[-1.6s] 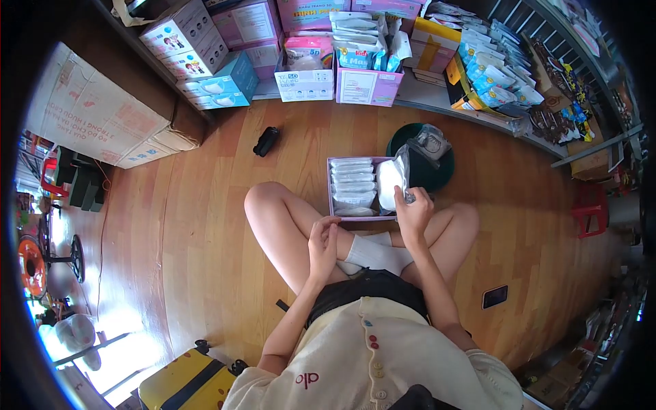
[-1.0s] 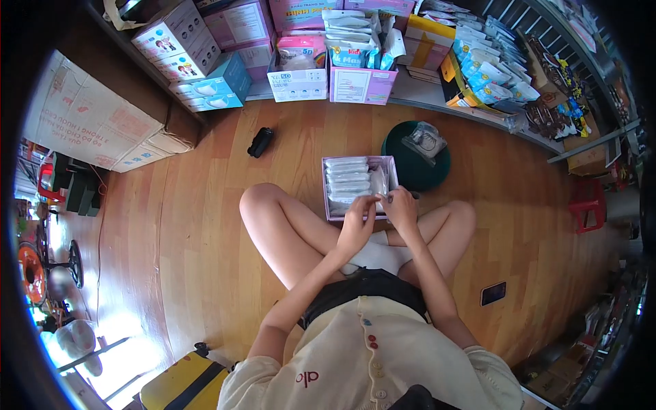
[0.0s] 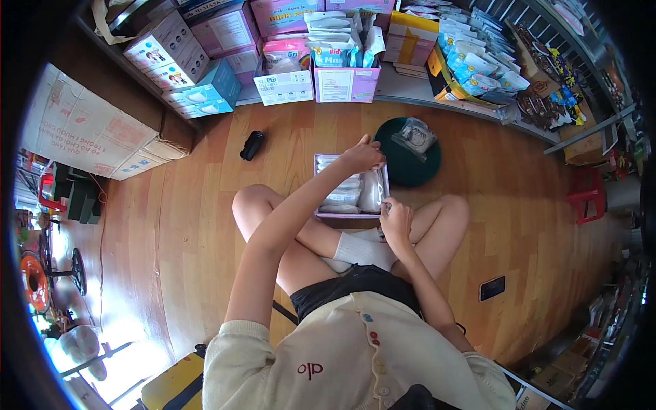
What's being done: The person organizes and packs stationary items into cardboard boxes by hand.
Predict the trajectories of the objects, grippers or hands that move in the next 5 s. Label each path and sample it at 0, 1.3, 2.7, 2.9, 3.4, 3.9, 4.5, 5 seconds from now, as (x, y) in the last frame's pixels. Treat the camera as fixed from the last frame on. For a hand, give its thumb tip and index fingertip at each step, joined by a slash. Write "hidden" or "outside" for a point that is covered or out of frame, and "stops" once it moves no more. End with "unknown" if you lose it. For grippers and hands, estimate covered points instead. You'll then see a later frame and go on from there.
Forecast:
white face mask in clear wrapper: (372, 190) (377, 183) (384, 179) stops
printed zip bag of masks with black loops: (414, 136) (414, 136) (412, 138) (417, 141) (399, 202) (367, 190) (371, 179) (357, 194)
gray fuzzy cloth: hidden (396, 201) hidden (425, 166) (444, 235) (384, 166) (379, 180) (408, 170)
left hand: (374, 166)/(376, 167) (387, 187)/(372, 181) (379, 224)/(373, 208) (350, 240)/(346, 223) (368, 200)/(385, 202) (354, 214)/(370, 201) (342, 211)/(357, 206) (325, 207)/(347, 195)
right hand: (385, 204)/(387, 203) (388, 200)/(394, 200) (418, 144)/(429, 131) (423, 149)/(428, 145) (451, 208)/(452, 200) (374, 205)/(370, 183) (356, 206)/(355, 184) (409, 205)/(416, 198)

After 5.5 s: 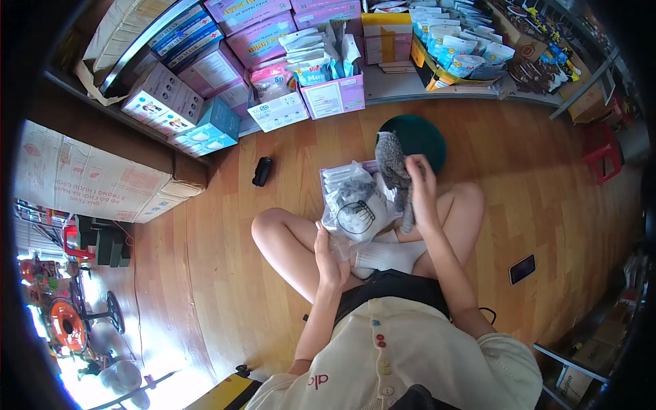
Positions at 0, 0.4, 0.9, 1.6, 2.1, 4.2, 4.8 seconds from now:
printed zip bag of masks with black loops: (357, 208) (359, 219) (360, 232) (366, 246) (345, 224) (353, 240) (344, 243)
gray fuzzy cloth: (394, 172) (400, 203) (394, 242) (343, 200) (341, 180) (407, 218) (426, 200)
left hand: (318, 224)/(337, 211) (321, 219)/(336, 220) (336, 215)/(354, 193) (343, 227)/(360, 213) (327, 223)/(342, 207) (318, 227)/(332, 217) (315, 227)/(331, 218)
right hand: (406, 160)/(399, 163) (379, 190)/(387, 203) (363, 283)/(372, 278) (369, 205)/(360, 183) (364, 190)/(353, 169) (384, 234)/(385, 211) (402, 213)/(404, 201)

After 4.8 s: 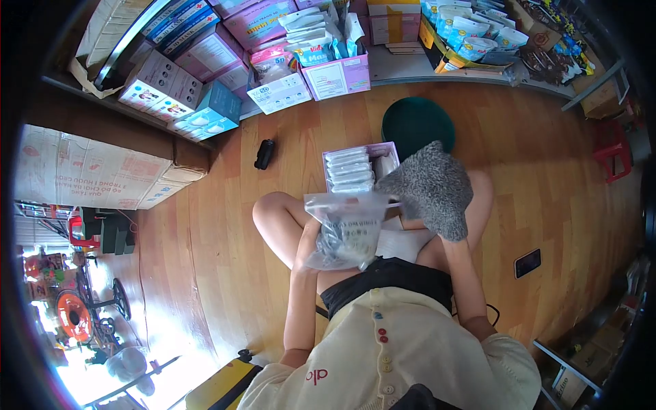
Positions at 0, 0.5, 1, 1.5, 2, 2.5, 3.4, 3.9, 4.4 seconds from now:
printed zip bag of masks with black loops: (345, 232) (346, 210) (339, 206) (342, 216) (324, 208) (326, 205) (358, 241) (379, 251) (380, 221)
gray fuzzy cloth: (433, 189) (380, 200) (359, 182) (356, 177) (355, 182) (354, 171) (375, 174) (420, 247) (428, 246)
left hand: (314, 214)/(332, 205) (349, 221)/(363, 202) (361, 224)/(349, 202) (344, 222)/(350, 209) (311, 211)/(325, 195) (307, 206)/(323, 185) (326, 231)/(337, 220) (365, 234)/(377, 242) (363, 219)/(364, 209)
right hand: (407, 201)/(409, 188) (354, 239)/(355, 227) (342, 201)/(343, 182) (336, 213)/(337, 199) (325, 218)/(342, 180) (335, 164)/(337, 165) (390, 146)/(387, 169) (408, 251)/(413, 227) (408, 238)/(407, 232)

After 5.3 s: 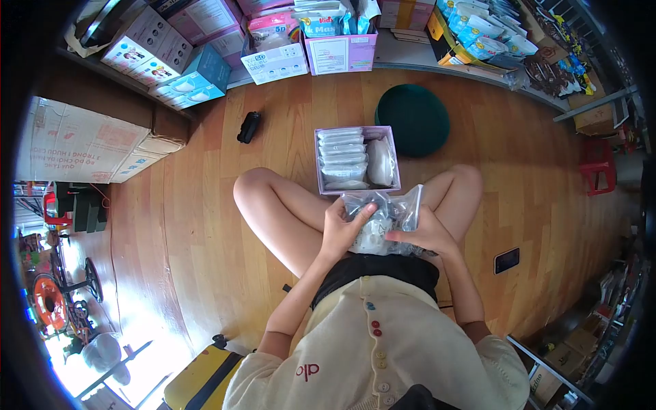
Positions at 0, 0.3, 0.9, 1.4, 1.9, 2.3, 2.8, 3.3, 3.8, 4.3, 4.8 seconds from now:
printed zip bag of masks with black loops: (379, 222) (388, 217) (374, 209) (370, 180) (392, 204) (372, 217) (370, 212) (364, 211) (385, 212) (389, 224) (373, 219)
gray fuzzy cloth: (410, 247) (421, 243) (409, 240) (403, 238) (430, 224) (424, 232) (421, 242) (400, 237) (405, 236) (416, 249) (397, 252)
left hand: (369, 205)/(366, 198) (367, 205)/(372, 205) (344, 193)/(360, 187) (342, 201)/(342, 188) (344, 224)/(341, 206) (355, 211)/(363, 209) (356, 215)/(355, 202) (344, 208)/(347, 203) (378, 238)/(377, 205) (384, 246)/(379, 217) (356, 217)/(357, 211)
right hand: (388, 233)/(386, 217) (395, 218)/(396, 209) (395, 206)/(387, 202) (414, 203)/(399, 190) (407, 203)/(406, 208) (396, 218)/(391, 213) (397, 215)/(393, 212) (403, 201)/(392, 203) (414, 206)/(405, 210) (404, 239)/(401, 197) (389, 235)/(386, 216)

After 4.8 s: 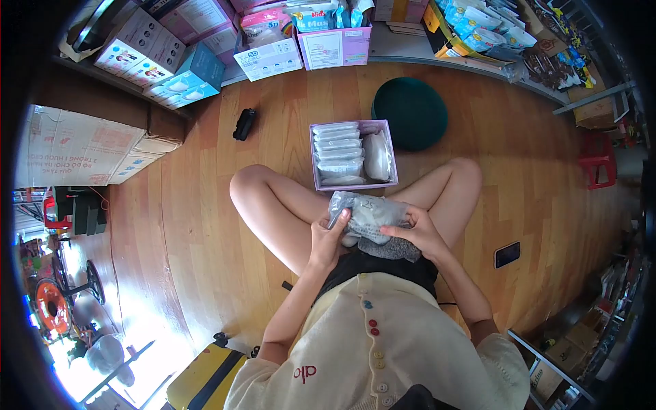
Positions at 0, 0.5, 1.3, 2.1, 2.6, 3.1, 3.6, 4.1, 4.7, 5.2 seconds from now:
white face mask in clear wrapper: (376, 156) (376, 156) hidden (377, 146) (370, 144) (367, 144) (365, 145) (366, 149) stops
printed zip bag of masks with black loops: (369, 215) (396, 217) (374, 152) (432, 160) (386, 137) (377, 141) (377, 144) (377, 145) stops
gray fuzzy cloth: (395, 248) (413, 241) (391, 189) (436, 202) (429, 160) (415, 168) (420, 174) (413, 176) (396, 193) (398, 183)
left hand: (351, 214)/(353, 207) (393, 210)/(386, 191) (363, 177)/(364, 163) (389, 160)/(378, 160) (377, 160)/(368, 160) (370, 162)/(365, 163) (372, 163)/(364, 165) (373, 176)/(368, 171) (378, 180)/(371, 160) (373, 182)/(366, 165)
right hand: (386, 231)/(383, 212) (405, 229)/(402, 209) (375, 156)/(392, 150) (435, 166)/(444, 163) (388, 149)/(391, 144) (376, 155)/(387, 147) (378, 158)/(387, 156) (382, 158)/(384, 161) (382, 155)/(379, 148) (385, 151)/(386, 152)

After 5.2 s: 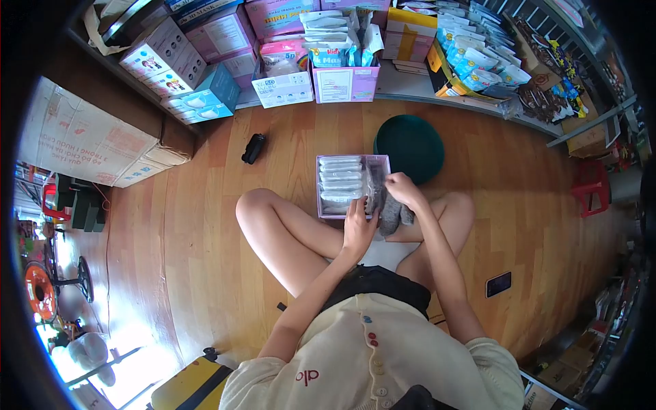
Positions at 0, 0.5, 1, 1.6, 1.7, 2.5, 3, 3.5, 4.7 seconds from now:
white face mask in clear wrapper: (367, 182) (367, 182) (367, 182) (367, 182) (367, 182) (367, 182) (367, 182) (380, 187) (390, 227)
printed zip bag of masks with black loops: (376, 182) (378, 186) (382, 189) (378, 184) (377, 182) (376, 185) (445, 168) (428, 164) (428, 164)
gray fuzzy cloth: (395, 214) (401, 223) (401, 223) (414, 206) (408, 203) (391, 219) (441, 207) (404, 220) (448, 245)
left hand: (372, 212)/(366, 196) (369, 214)/(369, 204) (373, 219)/(374, 210) (371, 214)/(365, 198) (370, 216)/(366, 201) (369, 217)/(368, 204) (382, 218)/(373, 201) (387, 206)/(384, 189) (367, 203)/(374, 210)
right hand: (385, 184)/(385, 185) (388, 196)/(389, 189) (393, 198)/(393, 197) (389, 192)/(389, 191) (383, 194)/(383, 193) (388, 195)/(392, 190) (456, 184)/(455, 185) (402, 196)/(407, 196) (433, 229)/(447, 189)

